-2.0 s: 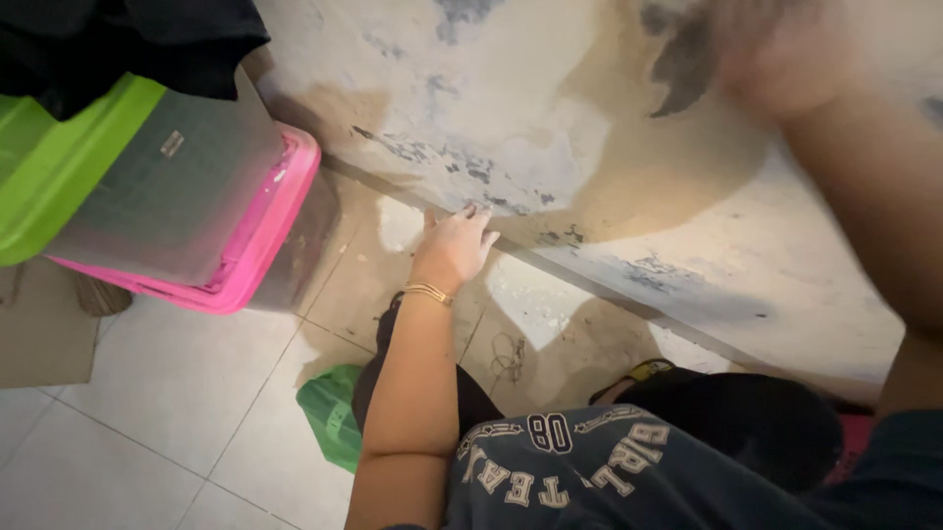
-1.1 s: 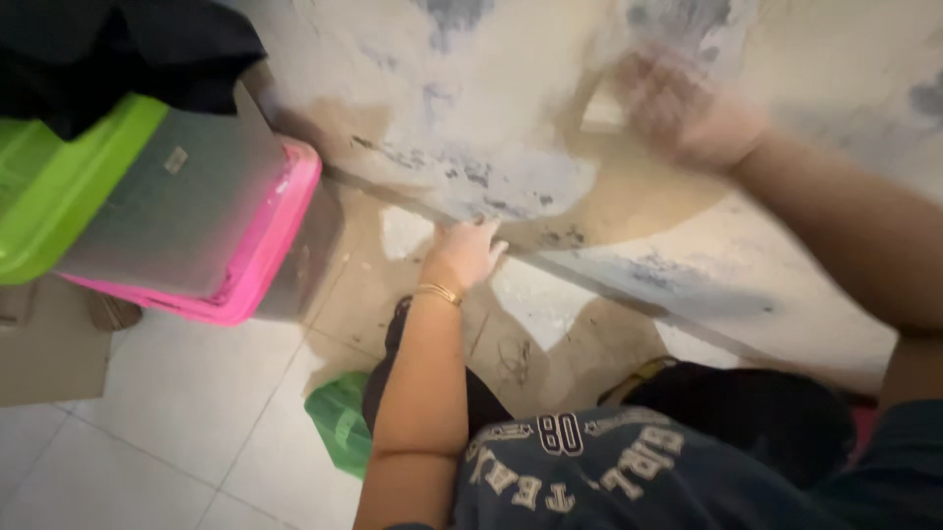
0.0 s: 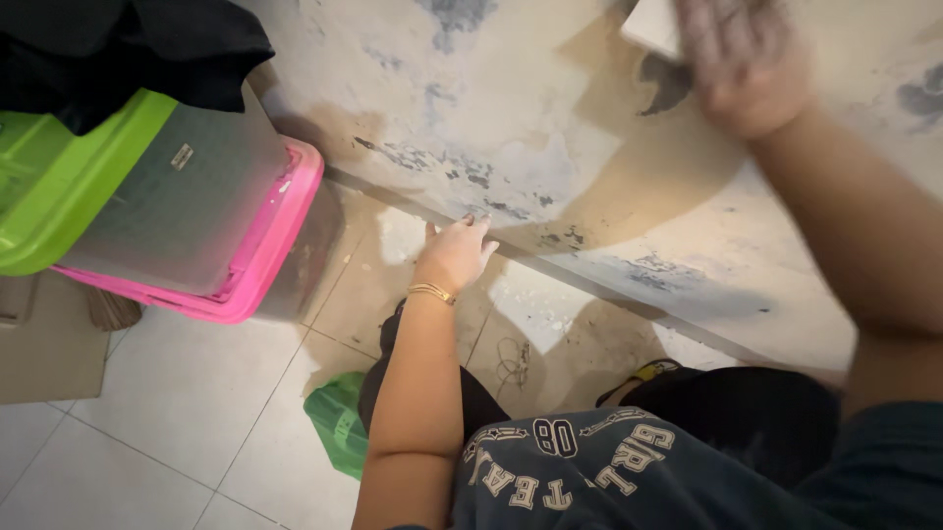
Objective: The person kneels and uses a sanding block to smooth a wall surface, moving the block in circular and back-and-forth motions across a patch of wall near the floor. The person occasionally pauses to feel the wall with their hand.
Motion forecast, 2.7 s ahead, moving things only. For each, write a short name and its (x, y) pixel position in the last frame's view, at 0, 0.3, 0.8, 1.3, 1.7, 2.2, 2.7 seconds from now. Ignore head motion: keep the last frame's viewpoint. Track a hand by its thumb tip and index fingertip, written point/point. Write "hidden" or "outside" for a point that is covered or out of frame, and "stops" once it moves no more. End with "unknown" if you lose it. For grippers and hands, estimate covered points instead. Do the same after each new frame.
folded sandpaper sheet: (666, 21) (595, 82) (597, 59) (580, 82) (567, 93) (528, 171) (583, 159)
left hand: (494, 245)/(487, 217) (495, 246)/(490, 219) (495, 245)/(490, 222) (492, 244)/(489, 219) (490, 245)/(485, 224) (481, 222)/(467, 193) (563, 169)/(567, 154)
right hand: (684, 50)/(678, 4) (617, 114)/(597, 76) (619, 96)/(601, 55) (593, 115)/(572, 83) (588, 119)/(564, 88) (552, 184)/(532, 167) (600, 152)/(597, 145)

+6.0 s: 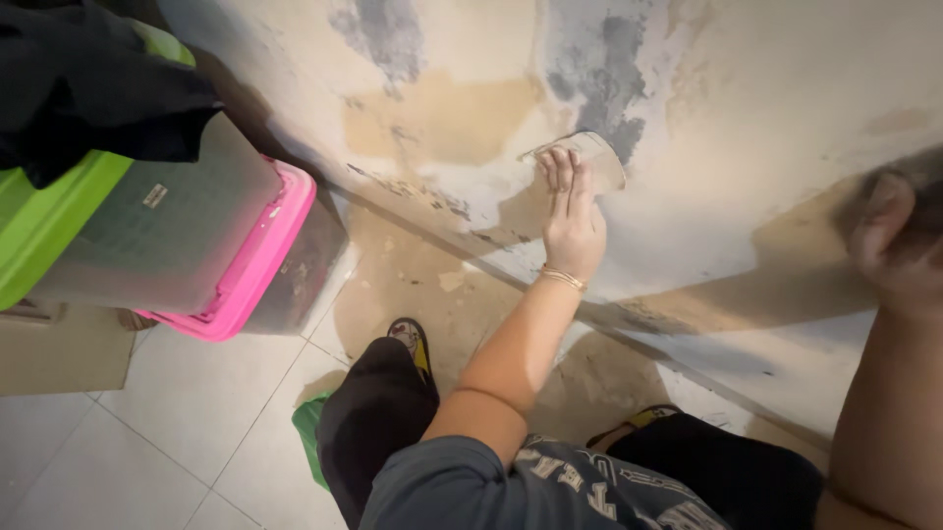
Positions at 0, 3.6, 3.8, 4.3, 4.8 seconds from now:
folded sandpaper sheet: (581, 162) (528, 66) (571, 164) stops
left hand: (581, 187)/(581, 147) (541, 120)/(532, 82) (563, 178)/(559, 139) (555, 173)/(553, 133) (565, 171)/(563, 134)

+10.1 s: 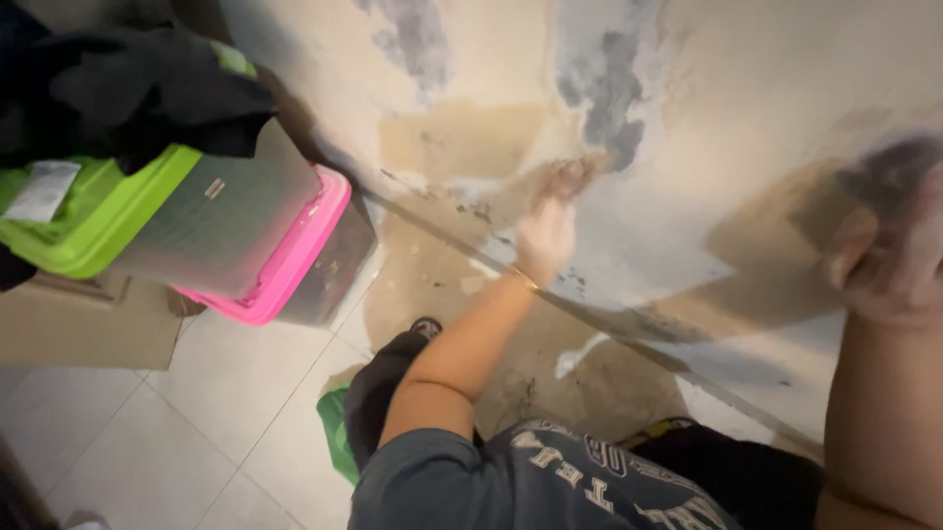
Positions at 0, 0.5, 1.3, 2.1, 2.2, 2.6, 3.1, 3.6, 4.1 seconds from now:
folded sandpaper sheet: (572, 174) (587, 199) (676, 138) (711, 173) (674, 141) (700, 173) (694, 158) (670, 133) (656, 118)
left hand: (582, 203)/(581, 187) (565, 203)/(568, 194) (545, 209)/(544, 199) (547, 221)/(545, 209) (548, 223)/(547, 211) (547, 227)/(545, 213) (546, 225)/(544, 213) (534, 227)/(539, 219) (536, 225)/(536, 219)
right hand: (837, 208)/(886, 174) (587, 207)/(582, 194) (676, 161)/(660, 118) (706, 189)/(675, 153) (673, 169)/(646, 129) (694, 182)/(666, 142) (697, 180)/(667, 142) (672, 162)/(649, 124) (666, 156)/(636, 114)

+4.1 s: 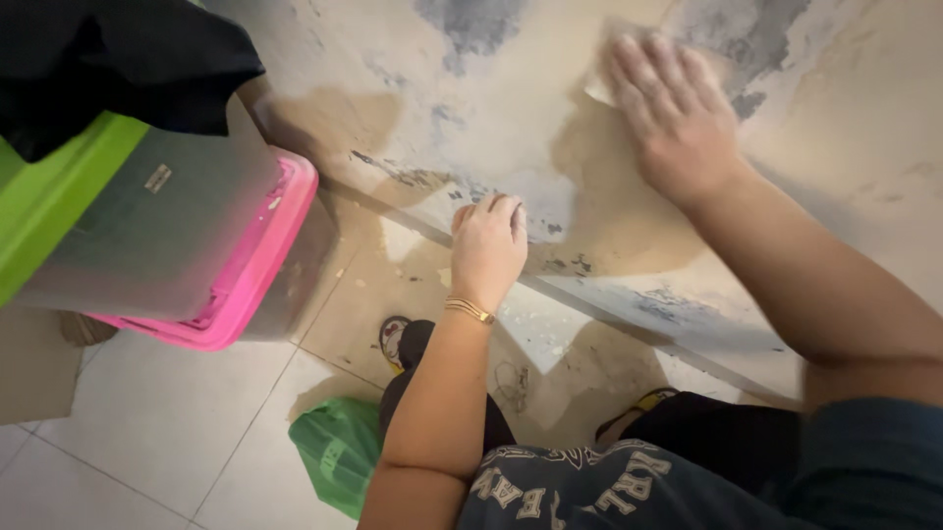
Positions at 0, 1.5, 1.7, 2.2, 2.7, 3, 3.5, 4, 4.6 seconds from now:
folded sandpaper sheet: (651, 71) (645, 58) (720, 135) (701, 147) (690, 115) (660, 99) (666, 101) (707, 107) (705, 113)
right hand: (664, 116)/(628, 68) (658, 110)/(634, 62) (706, 160)/(683, 117) (689, 158)/(666, 117) (684, 137)/(656, 93) (673, 131)/(642, 88) (672, 129)/(644, 82) (692, 135)/(675, 88) (697, 141)/(674, 94)

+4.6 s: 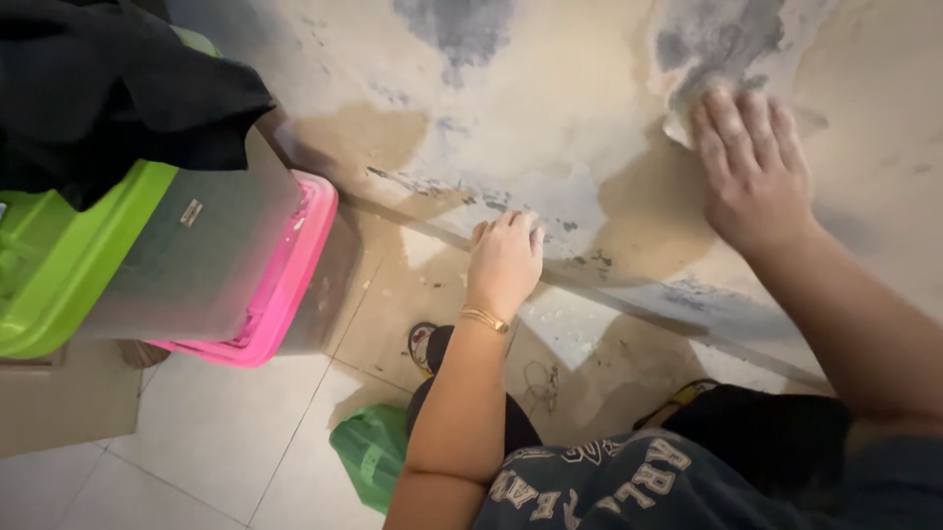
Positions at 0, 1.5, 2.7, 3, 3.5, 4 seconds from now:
folded sandpaper sheet: (728, 118) (685, 80) (687, 161) (652, 99) (628, 266) (643, 278)
left hand: (539, 234)/(537, 224) (542, 234)/(536, 223) (541, 235)/(537, 226) (541, 236)/(535, 226) (535, 232)/(529, 225) (622, 272)/(606, 266)
right hand: (720, 147)/(695, 100) (681, 121)/(660, 73) (686, 178)/(659, 140) (661, 146)/(630, 105) (647, 287)/(637, 262) (662, 277)/(647, 276)

